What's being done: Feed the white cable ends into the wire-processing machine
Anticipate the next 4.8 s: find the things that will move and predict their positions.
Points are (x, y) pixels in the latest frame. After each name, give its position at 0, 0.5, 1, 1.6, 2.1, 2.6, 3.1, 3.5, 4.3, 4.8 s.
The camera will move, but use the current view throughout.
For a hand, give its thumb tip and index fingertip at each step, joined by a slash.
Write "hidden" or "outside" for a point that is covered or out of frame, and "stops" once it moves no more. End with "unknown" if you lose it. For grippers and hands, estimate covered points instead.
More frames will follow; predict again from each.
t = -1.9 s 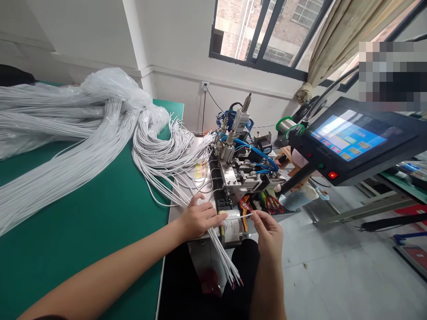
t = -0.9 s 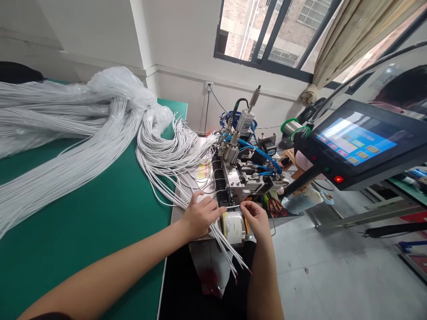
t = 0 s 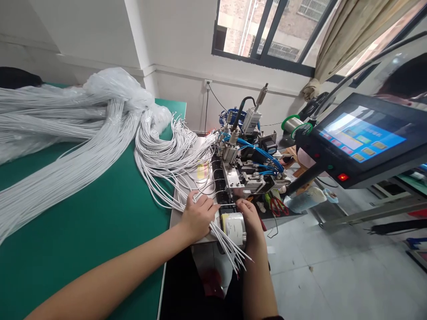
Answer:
bunch of white cables: (216, 229) (216, 228) (216, 232) (215, 240) (215, 232) (215, 230) (215, 230) (216, 230) (214, 231) (216, 237)
white cable: hidden hidden (237, 242) (240, 220) (232, 212) (231, 206) (229, 204) (228, 205) hidden hidden
left hand: (211, 212)/(220, 206) (211, 211)/(219, 206) (218, 214)/(228, 210) (224, 224)/(227, 220) (213, 213)/(213, 218) (209, 213)/(224, 206) (210, 211)/(221, 206) (210, 211)/(220, 206) (213, 210)/(225, 206) (218, 219)/(227, 218)
right hand: (237, 203)/(240, 209) (251, 213)/(252, 222) (241, 249)/(235, 238) (255, 216)/(251, 215) (249, 211)/(243, 208) (240, 206)/(239, 207) (237, 202)/(240, 209) (237, 203)/(240, 210) (234, 259)/(230, 256) (252, 242)/(255, 248)

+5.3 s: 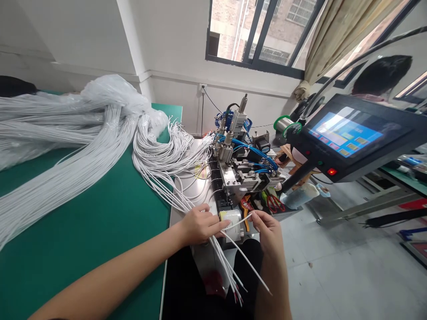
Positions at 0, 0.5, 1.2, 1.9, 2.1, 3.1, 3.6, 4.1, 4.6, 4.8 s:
bunch of white cables: (214, 242) (214, 237) (214, 230) (215, 228) (214, 227) (214, 231) (215, 248) (216, 233) (215, 230) (215, 229)
white cable: (239, 222) (235, 215) (229, 204) (226, 203) (224, 202) hidden hidden hidden hidden hidden
white cable: hidden hidden hidden hidden hidden (234, 232) (250, 232) (244, 216) (232, 207) (230, 203)
left hand: (225, 234)/(230, 222) (221, 219)/(224, 214) (210, 213)/(221, 206) (209, 212)/(218, 204) (210, 211)/(218, 203) (214, 214)/(226, 211) (228, 238)/(231, 228) (215, 216)/(226, 214) (212, 213)/(225, 207) (209, 212)/(223, 205)
right hand: (253, 214)/(249, 217) (248, 210)/(244, 209) (238, 203)/(238, 205) (235, 201)/(237, 207) (241, 204)/(243, 212) (247, 243)/(249, 248) (270, 224)/(267, 223) (267, 212)/(261, 211) (241, 207)/(240, 206) (238, 203)/(237, 206)

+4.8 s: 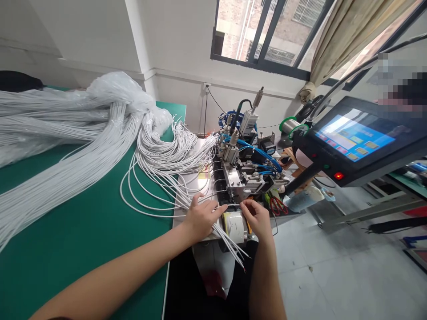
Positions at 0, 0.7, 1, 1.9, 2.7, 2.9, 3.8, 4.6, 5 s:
bunch of white cables: (218, 230) (218, 228) (217, 227) (217, 227) (217, 229) (217, 230) (223, 248) (219, 231) (219, 230)
white cable: (234, 204) (231, 203) (231, 203) (226, 199) hidden hidden hidden hidden hidden
white cable: hidden hidden hidden hidden hidden (237, 252) (245, 233) (234, 212) (231, 204)
left hand: (212, 213)/(226, 207) (213, 212)/(224, 204) (213, 211)/(224, 204) (214, 211)/(222, 201) (215, 210)/(227, 202) (216, 211)/(227, 205) (228, 232)/(239, 232) (215, 216)/(220, 215) (210, 217)/(223, 206)
right hand: (241, 205)/(241, 207) (239, 201)/(240, 207) (239, 201)/(241, 207) (245, 205)/(246, 214) (255, 258)/(255, 264) (249, 263)/(244, 257) (253, 231)/(253, 232) (248, 208)/(243, 208) (240, 202)/(239, 205)

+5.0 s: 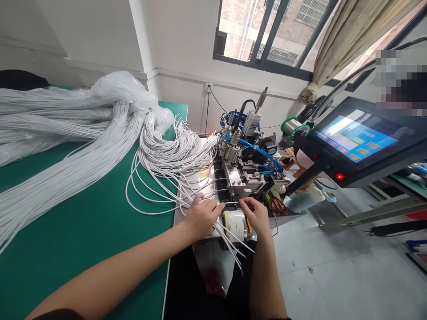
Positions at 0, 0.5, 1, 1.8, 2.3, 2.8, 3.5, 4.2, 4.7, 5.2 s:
bunch of white cables: (219, 228) (219, 226) (218, 226) (218, 231) (220, 245) (219, 245) (220, 235) (217, 230) stops
white cable: hidden hidden hidden hidden (245, 243) (248, 231) (245, 217) (233, 204) (230, 202) (228, 202)
left hand: (210, 215)/(223, 204) (211, 214)/(220, 205) (215, 212)/(224, 202) (218, 214)/(229, 209) (226, 231)/(235, 230) (230, 233)/(226, 230) (220, 216)/(231, 213) (214, 213)/(226, 206) (214, 211)/(222, 205) (212, 210)/(220, 205)
right hand: (240, 201)/(240, 204) (238, 200)/(241, 207) (249, 209)/(248, 216) (240, 253)/(234, 240) (258, 252)/(258, 257) (269, 226)/(268, 227) (267, 214)/(260, 211) (242, 203)/(240, 205) (239, 200)/(241, 207) (240, 201)/(241, 209)

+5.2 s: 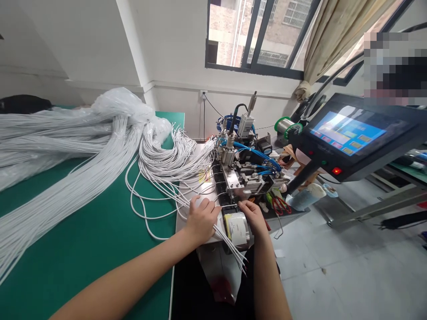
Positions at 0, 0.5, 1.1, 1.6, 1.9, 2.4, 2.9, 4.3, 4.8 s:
bunch of white cables: (218, 231) (218, 232) (219, 234) (221, 245) (221, 238) (220, 232) (220, 231) (219, 230) (219, 235)
white cable: hidden hidden (236, 240) (243, 224) (237, 216) (235, 211) (232, 205) hidden hidden
left hand: (213, 215)/(220, 209) (216, 213)/(226, 205) (219, 218)/(229, 213) (229, 232)/(233, 226) (222, 221)/(224, 221) (219, 216)/(218, 219) (213, 219)/(225, 207) (217, 213)/(226, 201) (219, 217)/(230, 212)
right hand: (240, 203)/(243, 211) (246, 232)/(242, 232) (251, 251)/(252, 257) (255, 217)/(252, 219) (253, 213)/(247, 213) (248, 208)/(243, 209) (240, 203)/(240, 206) (246, 236)/(243, 234) (254, 242)/(254, 250)

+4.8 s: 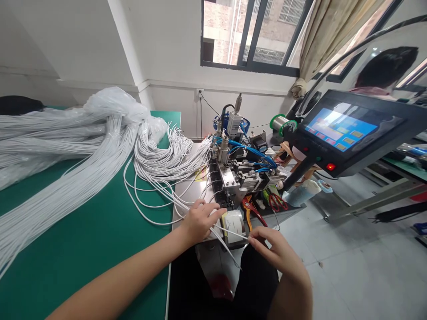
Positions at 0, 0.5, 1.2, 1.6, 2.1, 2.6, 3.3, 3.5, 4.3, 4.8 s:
bunch of white cables: (216, 233) (216, 241) (216, 229) (216, 227) (216, 227) (215, 227) (201, 216) (201, 217) (218, 228) (218, 224)
white cable: (234, 234) (240, 221) (232, 205) (227, 202) (227, 204) hidden hidden hidden hidden hidden
white cable: hidden hidden hidden hidden hidden hidden (229, 229) (233, 224) (238, 218) (233, 213)
left hand: (215, 215)/(226, 210) (226, 229)/(229, 221) (209, 214)/(224, 207) (206, 214)/(219, 204) (207, 214)/(218, 205) (210, 212)/(221, 202) (202, 211)/(214, 199) (209, 213)/(219, 203) (221, 222)/(225, 217) (216, 218)/(221, 218)
right hand: (249, 239)/(250, 246) (254, 215)/(251, 217) (240, 204)/(239, 205) (236, 200)/(238, 206) (235, 201)/(238, 207) (251, 212)/(250, 219) (243, 244)/(243, 249) (250, 231)/(251, 239) (251, 216)/(249, 218) (246, 208)/(241, 207)

